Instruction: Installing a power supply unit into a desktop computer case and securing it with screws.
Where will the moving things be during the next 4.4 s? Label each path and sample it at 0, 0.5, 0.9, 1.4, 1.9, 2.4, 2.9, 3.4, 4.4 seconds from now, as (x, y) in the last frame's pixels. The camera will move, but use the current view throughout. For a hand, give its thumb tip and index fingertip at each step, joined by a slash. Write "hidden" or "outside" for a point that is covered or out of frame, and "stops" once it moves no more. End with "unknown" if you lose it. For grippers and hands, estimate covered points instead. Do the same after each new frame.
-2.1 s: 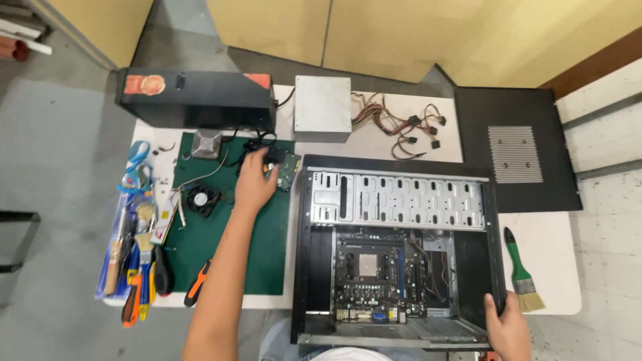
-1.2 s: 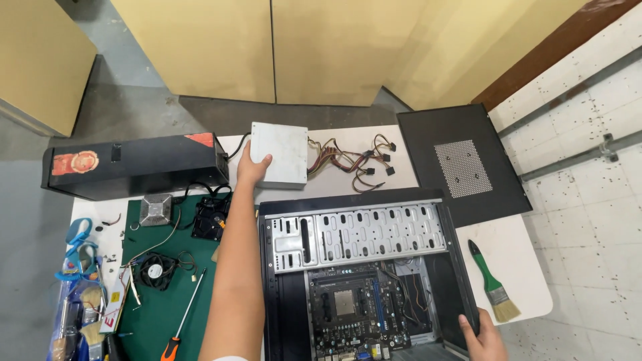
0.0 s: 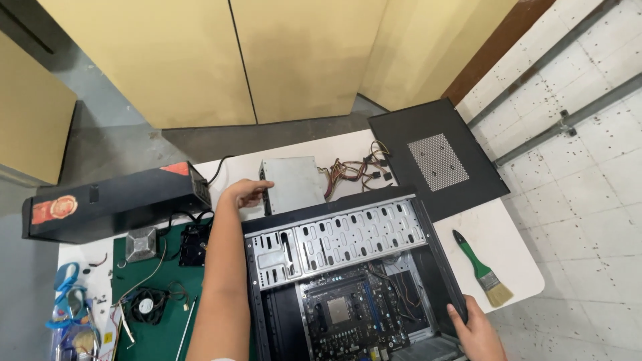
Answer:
gray power supply unit: (293, 185) (283, 174) (280, 129) (381, 326) (363, 335) (311, 352) outside outside outside
left hand: (275, 184)/(261, 188) (271, 166)/(264, 169) (242, 140)/(251, 140) (315, 332)/(337, 300) outside/(357, 350) outside outside (324, 350)/(315, 307) (304, 318)/(300, 286)
right hand: (449, 302)/(461, 298) (447, 304)/(462, 297) (438, 299)/(457, 272) (487, 356)/(433, 257) (424, 275)/(392, 271) (375, 315)/(350, 283) (392, 319)/(372, 308) (377, 313)/(370, 300) (313, 310)/(308, 304)

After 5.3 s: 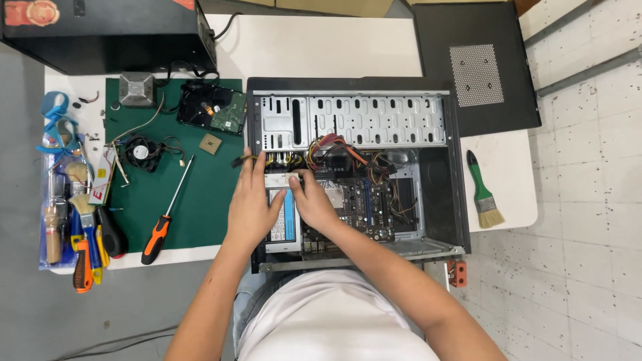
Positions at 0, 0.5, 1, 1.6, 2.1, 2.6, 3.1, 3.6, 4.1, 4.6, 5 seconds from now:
gray power supply unit: (282, 213) (284, 213) (284, 223) (286, 223) (284, 210) (280, 187) (286, 189) (280, 189) (274, 187) stops
open black computer case: (356, 170) (356, 170) (347, 169) (351, 169) (355, 162) (355, 152) (350, 152) stops
left hand: (284, 193)/(262, 153) (246, 272)/(249, 267) (259, 257)/(264, 253) (256, 238)/(257, 236) (258, 219)/(264, 216) (257, 202)/(261, 205) (169, 185)/(164, 174) (84, 123)/(95, 115) (96, 114)/(107, 109) (91, 125)/(99, 131) (102, 132)/(101, 128)
right hand: (291, 174)/(293, 173) (282, 195)/(289, 176) (289, 194)/(292, 189) (286, 195)/(295, 185) (263, 208)/(296, 173) (251, 221)/(292, 178) (260, 217)/(298, 173) (258, 203)/(301, 177) (185, 267)/(195, 250) (160, 235)/(182, 221) (158, 230)/(181, 221)

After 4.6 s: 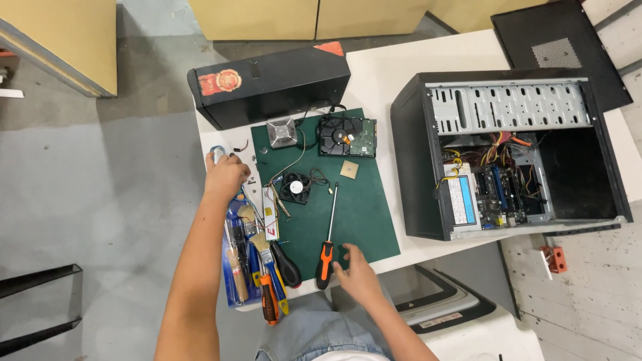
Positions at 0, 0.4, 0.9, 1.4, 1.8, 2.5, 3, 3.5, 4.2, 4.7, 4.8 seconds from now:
gray power supply unit: (460, 198) (460, 198) (460, 198) (460, 198) (460, 198) (439, 199) (429, 198) (423, 194) (412, 192) (429, 196) (429, 195)
orange and black long screwdriver: (329, 238) (328, 238) (359, 262) (382, 269) (401, 275) (457, 313) (444, 301) (446, 301) (445, 272) (446, 289) (445, 286)
small screw: hidden hidden (329, 195) (351, 203) (374, 211) (447, 253) (430, 242) (433, 243) (442, 239) (431, 239) (429, 238)
left hand: (241, 174)/(247, 179) (246, 179)/(246, 175) (314, 185)/(317, 185) (347, 199)/(352, 198) (369, 206)/(375, 207) (481, 173)/(445, 177) (465, 196)/(433, 163) (462, 178)/(433, 161) (452, 173)/(426, 162) (469, 176)/(447, 169) (471, 177)/(446, 166)
right hand: (334, 263)/(343, 247) (320, 260)/(332, 248) (362, 292)/(361, 265) (386, 301)/(385, 273) (402, 305)/(402, 278) (450, 334)/(452, 316) (438, 319)/(441, 301) (439, 320)/(443, 303) (429, 271)/(439, 276) (442, 308)/(443, 293) (441, 304)/(443, 289)

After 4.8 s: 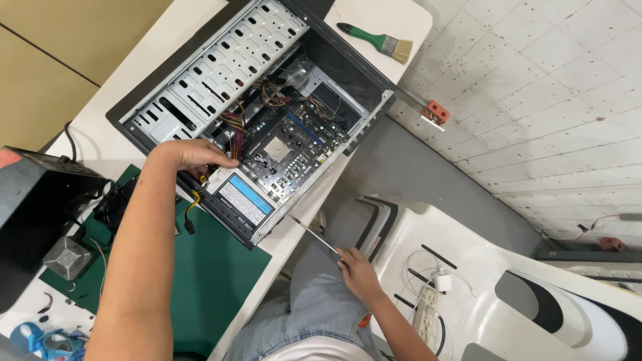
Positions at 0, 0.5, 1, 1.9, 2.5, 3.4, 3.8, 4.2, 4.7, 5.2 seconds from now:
orange and black long screwdriver: (329, 247) (328, 245) (325, 245) (335, 279) (334, 292) (325, 251) (325, 249) (326, 248) (324, 247) (331, 249)
small screw: (292, 216) (291, 216) (292, 215) (293, 237) (286, 258) (291, 217) stops
left hand: (237, 166)/(229, 162) (238, 165)/(232, 158) (240, 164)/(232, 156) (272, 246)/(278, 227) (281, 255)/(288, 252) (248, 169)/(228, 158) stops
right hand: (339, 261)/(334, 246) (336, 258)/(331, 243) (332, 259)/(326, 245) (345, 302)/(336, 283) (347, 316)/(335, 291) (334, 267)/(329, 249) (331, 265)/(328, 247) (339, 267)/(340, 258) (336, 268)/(343, 266) (344, 261)/(343, 259)

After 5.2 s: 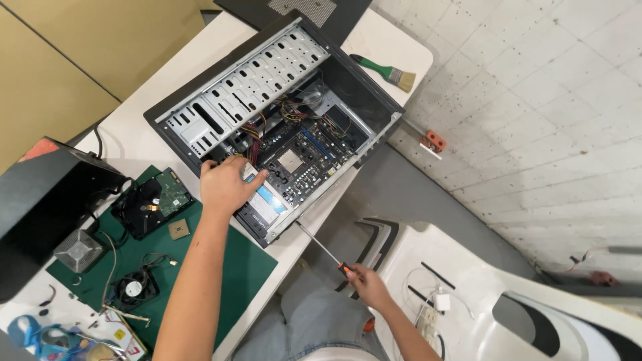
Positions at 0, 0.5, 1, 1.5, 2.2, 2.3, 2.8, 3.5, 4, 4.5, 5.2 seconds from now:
orange and black long screwdriver: (334, 259) (337, 260) (337, 256) (339, 256) (336, 254) (337, 255) (335, 256) (334, 256) (334, 257) (334, 255) (329, 290)
left hand: (266, 171)/(245, 162) (264, 172)/(244, 163) (263, 170)/(244, 163) (263, 170)/(244, 163) (263, 170)/(243, 162) (263, 170)/(243, 163) (262, 170)/(243, 164) (262, 169)/(243, 163) (262, 170)/(242, 164) (263, 170)/(243, 163) (143, 292)/(140, 283)
right hand: (347, 270)/(345, 271) (355, 266)/(352, 281) (359, 267)/(355, 266) (355, 282)/(368, 271) (359, 266)/(352, 265) (352, 284)/(360, 268) (348, 276)/(354, 271) (344, 282)/(350, 264) (340, 283)/(348, 265) (345, 266)/(339, 264) (347, 307)/(344, 298)

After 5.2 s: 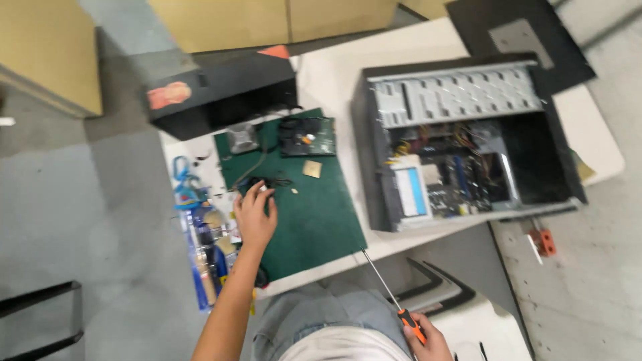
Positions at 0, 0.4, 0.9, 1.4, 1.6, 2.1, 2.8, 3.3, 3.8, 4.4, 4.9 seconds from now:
orange and black long screwdriver: (394, 301) (340, 280) (339, 287) (329, 288) (329, 290) (333, 284) (366, 290) (399, 304) (387, 291) stops
small screw: hidden hidden hidden hidden (221, 178) (282, 219) (332, 231) (389, 244) (376, 233) stops
left hand: (271, 199)/(273, 191) (198, 177)/(213, 166) (208, 181)/(214, 181) (204, 186)/(218, 175) (221, 176)/(226, 169) (269, 214)/(275, 189) (323, 229)/(334, 207) (429, 163)/(408, 147) (421, 162)/(406, 147) stops
right hand: (405, 326)/(403, 317) (352, 304)/(352, 295) (345, 312)/(347, 304) (336, 314)/(340, 302) (338, 317)/(340, 304) (341, 320)/(345, 301) (375, 325)/(383, 306) (400, 332)/(404, 322) (388, 315)/(391, 305) stops

